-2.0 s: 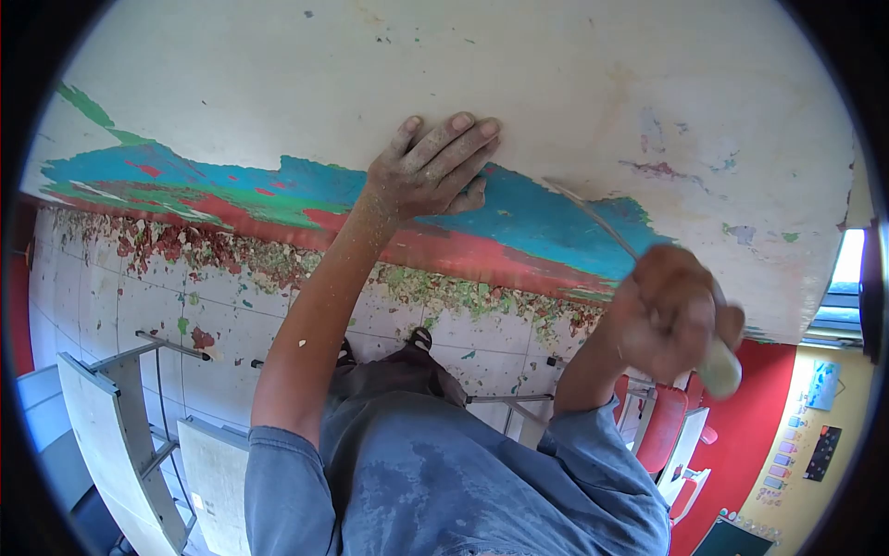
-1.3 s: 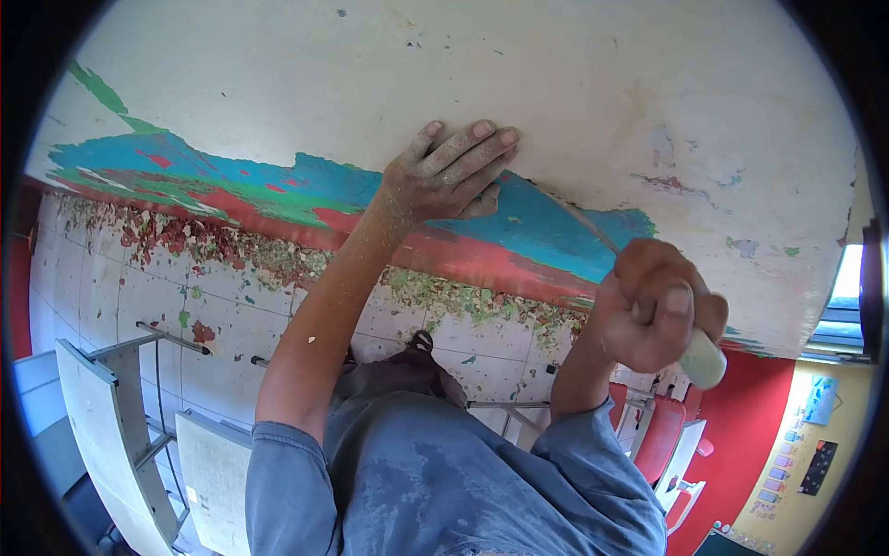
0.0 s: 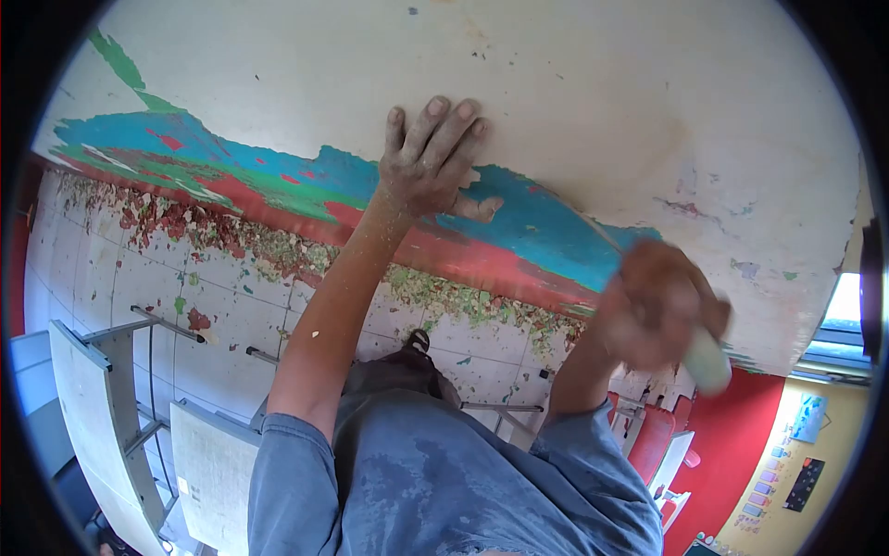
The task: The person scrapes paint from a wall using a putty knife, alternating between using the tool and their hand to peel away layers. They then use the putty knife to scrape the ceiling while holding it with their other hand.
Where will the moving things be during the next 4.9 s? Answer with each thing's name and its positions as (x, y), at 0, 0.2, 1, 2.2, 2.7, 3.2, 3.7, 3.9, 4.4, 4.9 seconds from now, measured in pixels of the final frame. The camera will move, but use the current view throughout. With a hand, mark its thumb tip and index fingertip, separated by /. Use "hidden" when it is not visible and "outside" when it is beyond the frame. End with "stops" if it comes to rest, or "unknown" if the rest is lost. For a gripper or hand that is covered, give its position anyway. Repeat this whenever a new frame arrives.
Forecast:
putty knife with pale green handle: (706, 361) (696, 367) (652, 352) (638, 369) (664, 396) (609, 388) (600, 299) (606, 287) (579, 351) (667, 400)
left hand: (501, 203)/(477, 123) (500, 203)/(483, 127) (499, 196)/(492, 127) (471, 180)/(476, 131) (468, 175)/(474, 125) (471, 183)/(477, 134) (470, 184)/(475, 135) (471, 186)/(479, 136) (468, 182)/(473, 132) (465, 177)/(468, 126)
right hand: (676, 287)/(667, 306) (658, 319)/(661, 327) (637, 283)/(630, 307) (611, 273)/(614, 315) (638, 302)/(638, 331) (571, 271)/(579, 308) (580, 277)/(591, 292) (565, 221)/(574, 246) (537, 244)/(549, 278) (607, 309)/(635, 309)

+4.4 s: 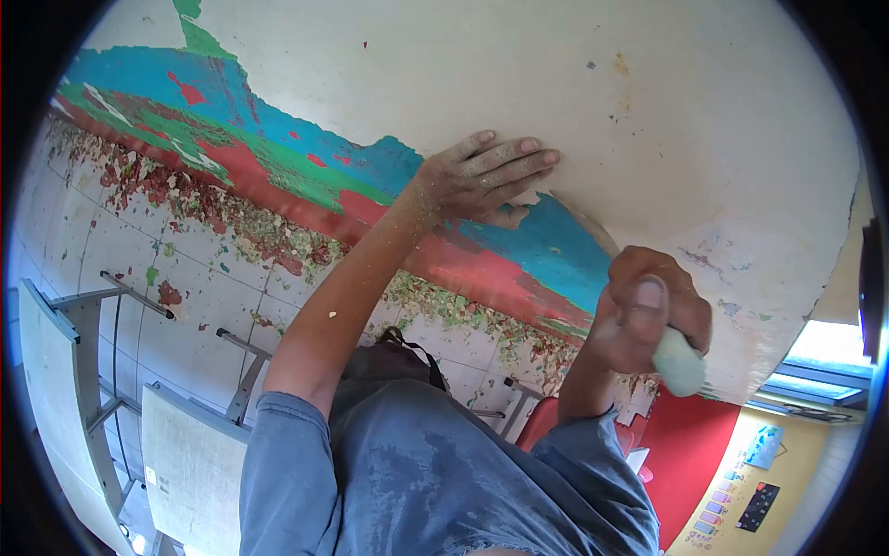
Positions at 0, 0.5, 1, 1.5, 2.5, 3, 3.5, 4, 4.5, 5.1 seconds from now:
putty knife with pale green handle: (676, 361) (711, 393) (715, 381) (699, 378) (713, 378) (718, 399) (707, 391) (703, 353) (710, 365) (708, 382)
left hand: (528, 204)/(550, 163) (525, 199)/(546, 156) (523, 204)/(534, 160) (506, 311)/(541, 299) (618, 223)/(662, 215) (618, 221)/(664, 216) (620, 222)/(662, 216) (613, 225)/(659, 221) (612, 222)/(661, 219) (565, 208)/(612, 201)
right hand: (657, 289)/(658, 312) (676, 335)/(693, 336) (701, 326)/(709, 329) (694, 346)/(688, 365) (715, 335)/(709, 351) (716, 349)/(709, 365) (706, 327)/(700, 343) (700, 324)/(703, 326) (702, 337)/(702, 336) (709, 343)/(701, 358)

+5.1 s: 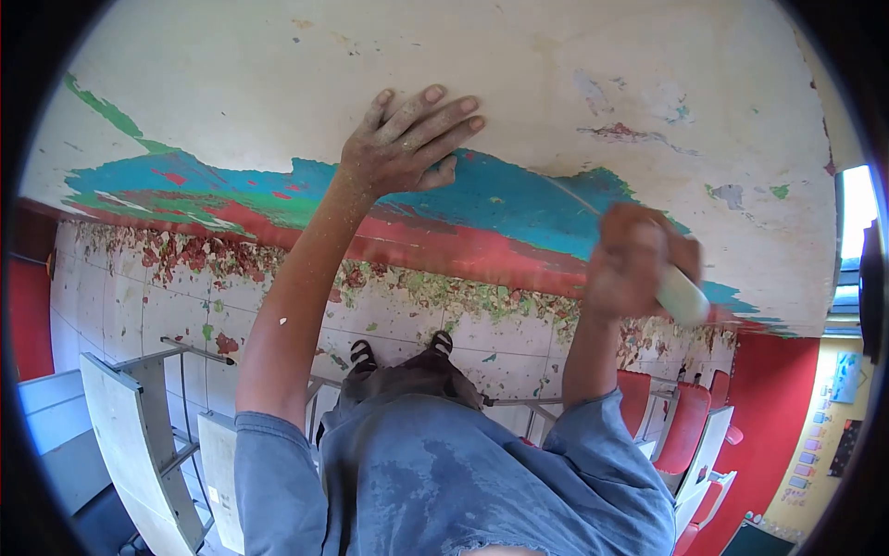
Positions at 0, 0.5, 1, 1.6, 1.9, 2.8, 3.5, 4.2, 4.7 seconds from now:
putty knife with pale green handle: (679, 295) (693, 320) (646, 257) (681, 304) (665, 279) (666, 310) (684, 305) (652, 310) (651, 283)
right hand: (653, 232)/(655, 260) (660, 250)/(662, 255) (605, 207)/(612, 215) (623, 224)/(645, 233) (611, 219)/(634, 217) (615, 222)/(623, 248) (605, 215)/(633, 220) (610, 219)/(619, 257) (595, 242)/(612, 237)

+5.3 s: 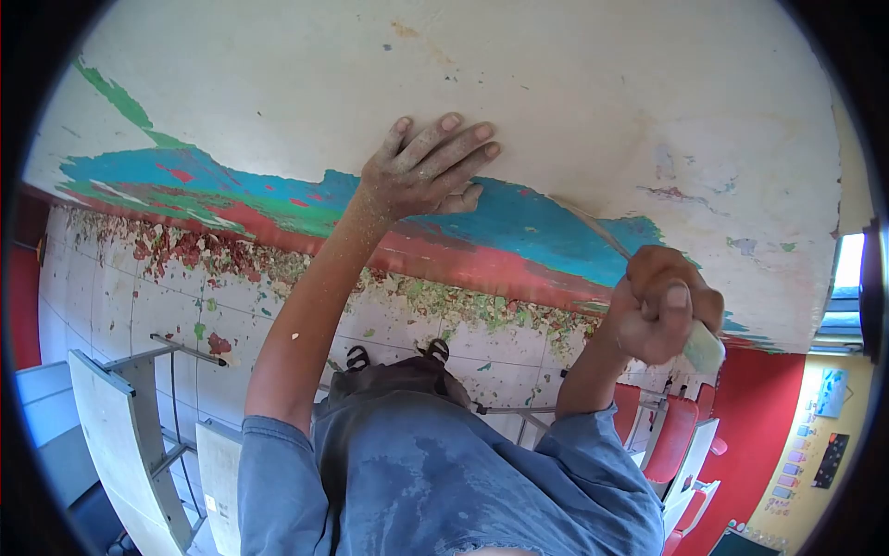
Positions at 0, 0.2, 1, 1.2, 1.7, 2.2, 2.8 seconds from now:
putty knife with pale green handle: (702, 349) (682, 325) (679, 373) (665, 363) (625, 323) (584, 334) (559, 457)
left hand: (481, 189)/(493, 147) (480, 186)/(498, 148) (474, 178)/(500, 142) (476, 176)/(495, 137) (470, 183)/(491, 145) (466, 189)/(481, 140) (506, 308)/(553, 291)
right hand: (672, 284)/(674, 303) (656, 267)/(656, 283) (650, 271)/(646, 303) (624, 253)/(625, 275) (585, 256)/(592, 281) (552, 264)/(554, 272) (552, 443)/(547, 454)

